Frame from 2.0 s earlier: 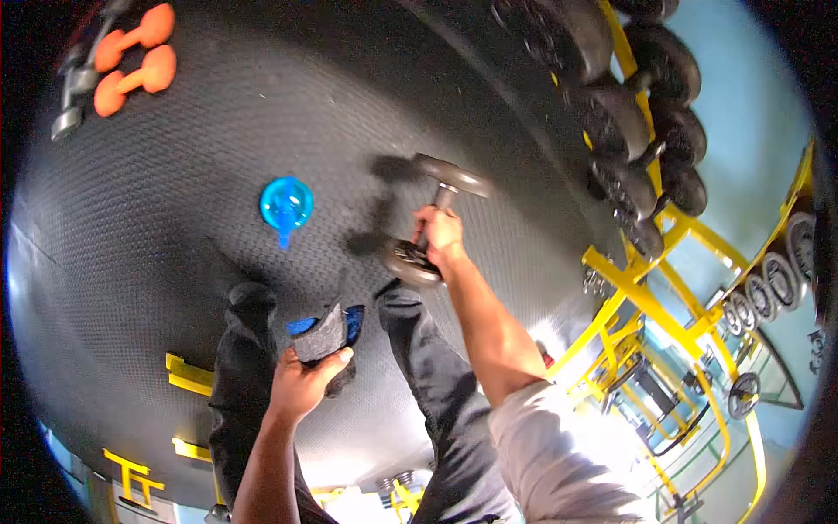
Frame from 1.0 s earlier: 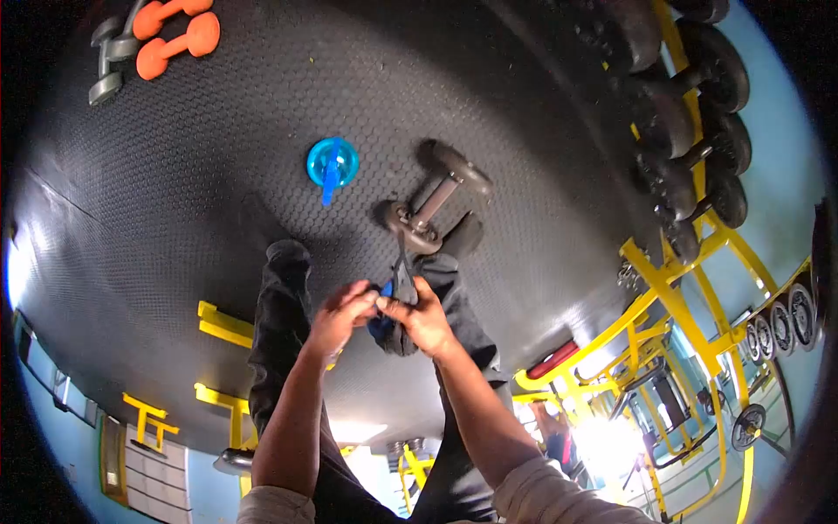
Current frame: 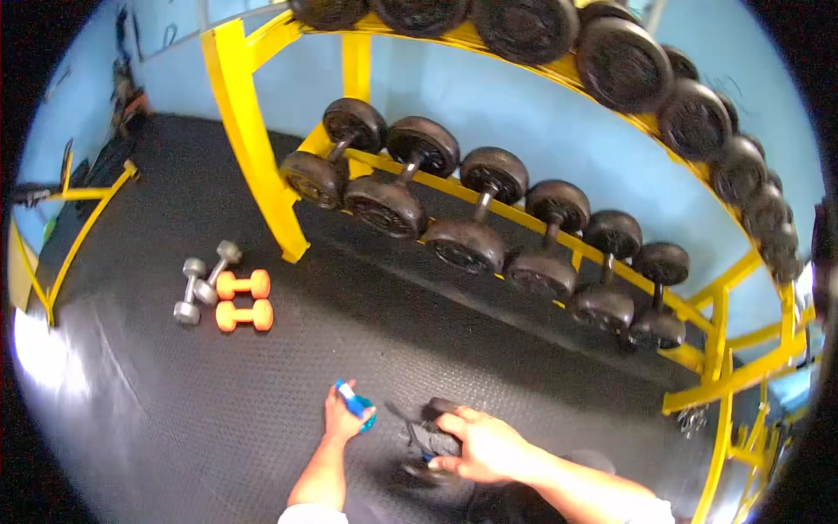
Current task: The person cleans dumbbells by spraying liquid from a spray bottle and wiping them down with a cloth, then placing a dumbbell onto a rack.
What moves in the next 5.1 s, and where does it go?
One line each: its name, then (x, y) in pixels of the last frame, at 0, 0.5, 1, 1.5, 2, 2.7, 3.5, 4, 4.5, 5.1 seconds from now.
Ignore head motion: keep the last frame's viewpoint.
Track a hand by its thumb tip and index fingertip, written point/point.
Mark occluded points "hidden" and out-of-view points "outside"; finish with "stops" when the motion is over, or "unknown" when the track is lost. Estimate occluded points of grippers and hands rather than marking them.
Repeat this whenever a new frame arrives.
black 6 kg plate dumbbell: (436, 426) (436, 426) (436, 426) (436, 426) (436, 426) (436, 426) (462, 441) (480, 476) stops
blue spray bottle: (357, 410) (361, 405) (414, 435) (419, 465) (411, 486) (412, 496) outside (431, 522) outside outside
blue and grey cloth: (432, 443) (464, 511) (494, 490) (579, 451) (563, 459) (530, 448) (445, 480) (501, 451) (557, 463) (553, 458)
left hand: (371, 412)/(345, 384) (379, 401)/(350, 388) (427, 434)/(411, 400) (435, 455)/(442, 432) (437, 472)/(436, 451) (440, 486)/(442, 460) outside/(429, 500) (457, 519)/(469, 496) (463, 521)/(458, 509) (462, 516)/(462, 491)
right hand: (434, 465)/(440, 427) outside/(476, 500) (505, 512)/(508, 475) (571, 473)/(586, 439) (552, 486)/(570, 450) (547, 407)/(531, 414) (452, 479)/(456, 461) (509, 465)/(514, 452) (560, 472)/(566, 454) (554, 465)/(569, 441)

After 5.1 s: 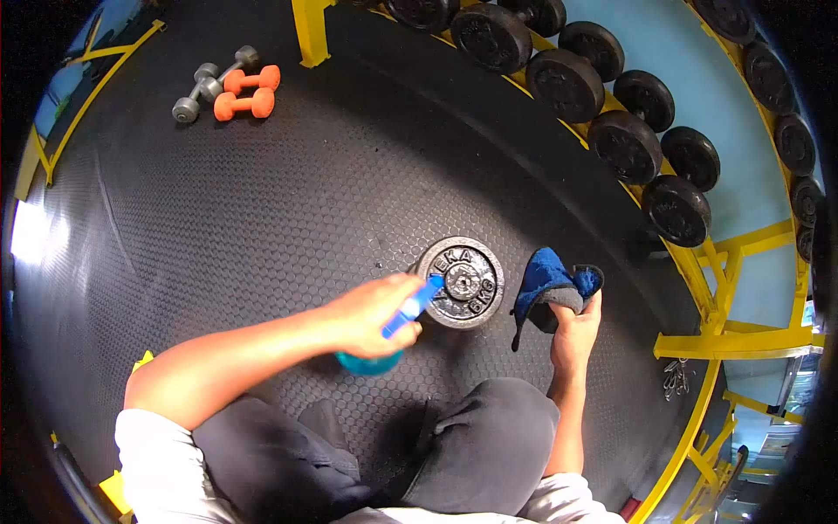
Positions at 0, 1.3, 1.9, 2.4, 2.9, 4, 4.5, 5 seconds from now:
black 6 kg plate dumbbell: (457, 283) (457, 283) (446, 276) (447, 276) (447, 276) (483, 293) (451, 278) (436, 275)
blue spray bottle: (380, 343) (271, 255) stops
blue and grey cloth: (553, 290) (490, 316) (467, 304) (413, 235) (520, 280) (496, 312) (418, 270) (357, 325)
left hand: (414, 330)/(424, 288) (368, 259)/(362, 208) (425, 287)/(430, 250) (375, 263)/(373, 252) (399, 257)/(397, 235) (509, 277)/(477, 256) (422, 228)/(417, 229) (395, 213)/(400, 205)
right hand: (552, 299)/(576, 272) (500, 329)/(500, 306) (493, 325)/(494, 299) (402, 298)/(408, 283) (512, 314)/(509, 303) (501, 329)/(506, 296) (426, 283)/(429, 273) (356, 351)/(349, 340)

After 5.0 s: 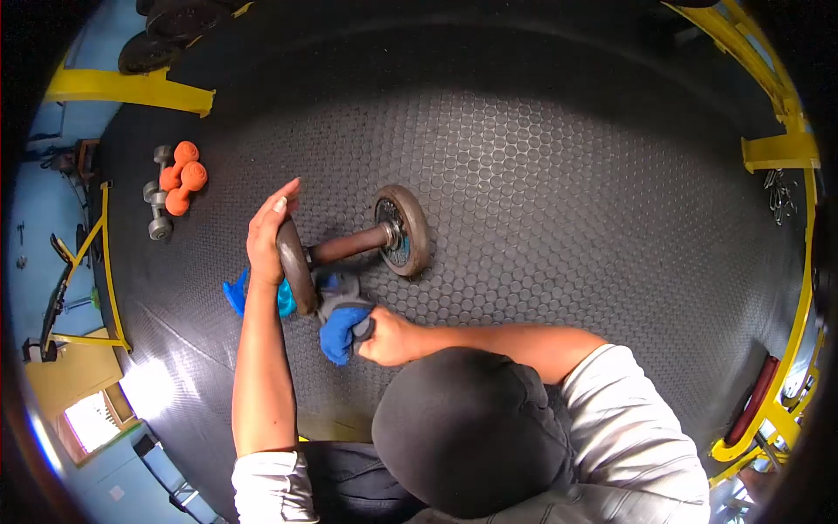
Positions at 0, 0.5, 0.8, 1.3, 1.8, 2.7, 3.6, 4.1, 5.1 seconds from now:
black 6 kg plate dumbbell: (350, 245) (356, 246) (347, 251) (331, 261) (312, 268) (309, 277) (321, 301) (317, 273) (366, 322)
blue and grey cloth: (343, 321) (346, 299) (287, 237) (295, 218) (363, 231) (421, 233) (433, 265) (440, 282) (432, 291)
left hand: (283, 206)/(298, 185) (275, 216)/(290, 191) (252, 237)/(261, 212) (261, 235)/(241, 199) (300, 229)/(302, 231) (335, 203)/(324, 207) (369, 298)/(350, 267) (341, 224)/(325, 219) (335, 264)/(361, 281)
right hand: (354, 347)/(343, 340) (352, 317)/(342, 311) (267, 189)/(259, 243) (288, 204)/(294, 213) (384, 246)/(373, 223) (407, 289)/(409, 265) (361, 251)/(359, 246) (432, 324)/(419, 306) (420, 229)/(407, 256)

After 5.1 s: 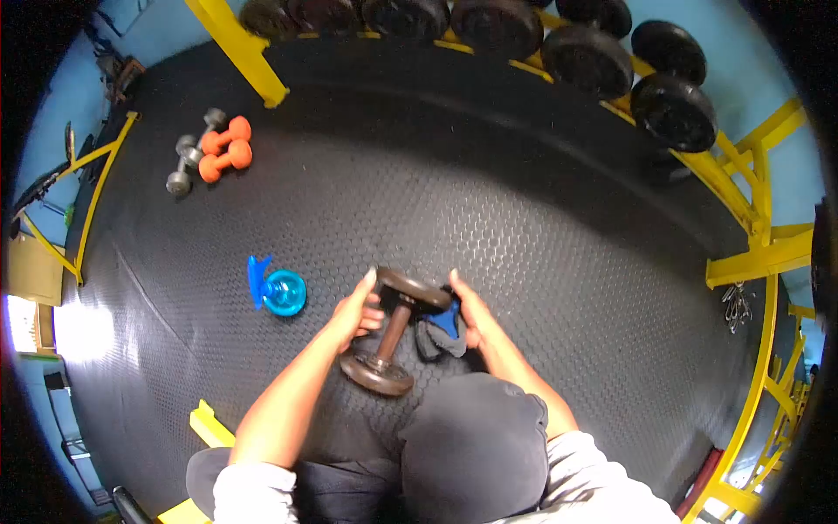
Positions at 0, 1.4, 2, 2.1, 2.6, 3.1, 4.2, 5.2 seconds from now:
black 6 kg plate dumbbell: (394, 331) (386, 248) (376, 237) (383, 237) (383, 243) (369, 250) (380, 248) (380, 248)
blue and grey cloth: (443, 327) (389, 201) (412, 261) (423, 255) (409, 231) (465, 241) (358, 224) (373, 358)
left hand: (374, 279)/(382, 304) (361, 248)/(365, 223) (350, 238)/(348, 214) (368, 251)/(363, 222) (371, 232)/(371, 227) (344, 220)/(354, 228) (291, 210)/(300, 225) (378, 355)/(380, 337)
right hand: (450, 274)/(430, 294) (401, 220)/(389, 191) (438, 315)/(432, 306) (448, 299)/(449, 295) (413, 244)/(410, 227) (474, 246)/(467, 236) (365, 311)/(376, 301) (442, 318)/(447, 314)

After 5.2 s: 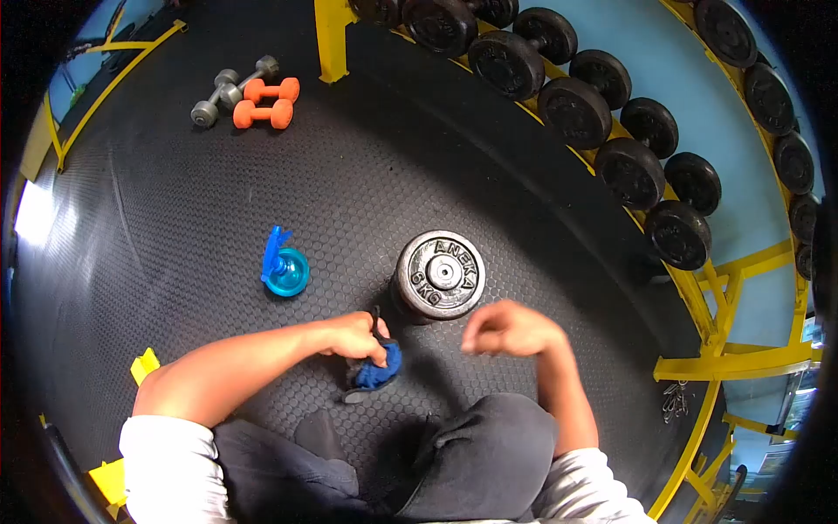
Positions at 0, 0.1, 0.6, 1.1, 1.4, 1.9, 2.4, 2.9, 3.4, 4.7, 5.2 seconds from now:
black 6 kg plate dumbbell: (439, 276) (439, 276) (441, 313) (411, 376) (411, 376) (459, 377) hidden hidden hidden hidden (764, 294)
blue and grey cloth: (375, 367) (363, 352) (342, 328) (345, 352) (339, 360) (364, 335) hidden hidden hidden hidden (771, 336)
left hand: (383, 365)/(385, 348) (374, 344)/(374, 334) (373, 310)/(345, 298) (377, 348)/(352, 327) (378, 363)/(354, 342) (437, 353)/(394, 338) unknown
right hand: (467, 349)/(469, 346) (500, 265)/(507, 263) (451, 314)/(462, 300) (414, 437)/(420, 418) (411, 382)/(424, 377) (422, 370)/(434, 378) unknown

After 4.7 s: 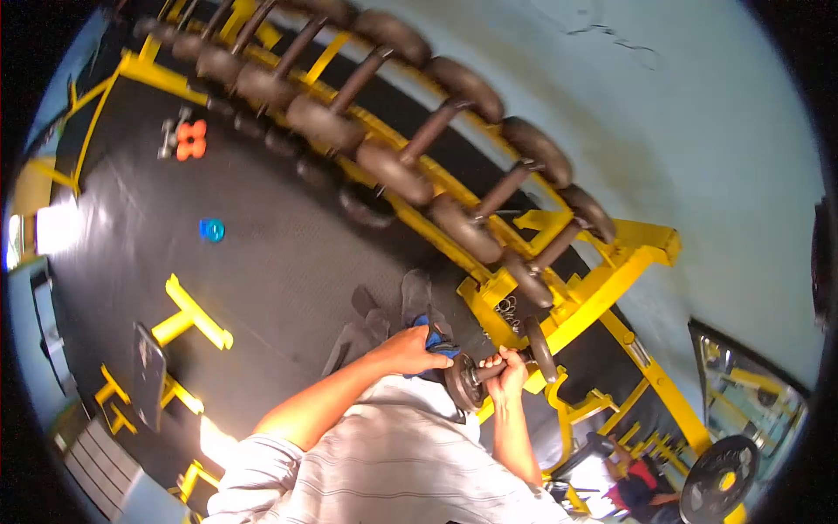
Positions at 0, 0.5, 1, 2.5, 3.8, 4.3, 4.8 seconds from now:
black 6 kg plate dumbbell: (499, 367) (427, 276) (439, 217) hidden hidden hidden hidden
blue and grey cloth: (432, 341) (379, 311) (402, 282) (148, 380) (62, 267) (60, 197) (99, 202)
left hand: (450, 366)/(437, 339) (396, 324)/(387, 311) (415, 286)/(405, 281) (136, 382)/(134, 374) (54, 267)/(57, 260) (56, 189)/(60, 185) (96, 184)/(107, 171)
right hand: (502, 349)/(504, 356) (432, 256)/(433, 263) (435, 203)/(437, 209) (143, 372)/(144, 371) (64, 259)/(67, 260) (65, 185)/(68, 188) (100, 205)/(102, 201)

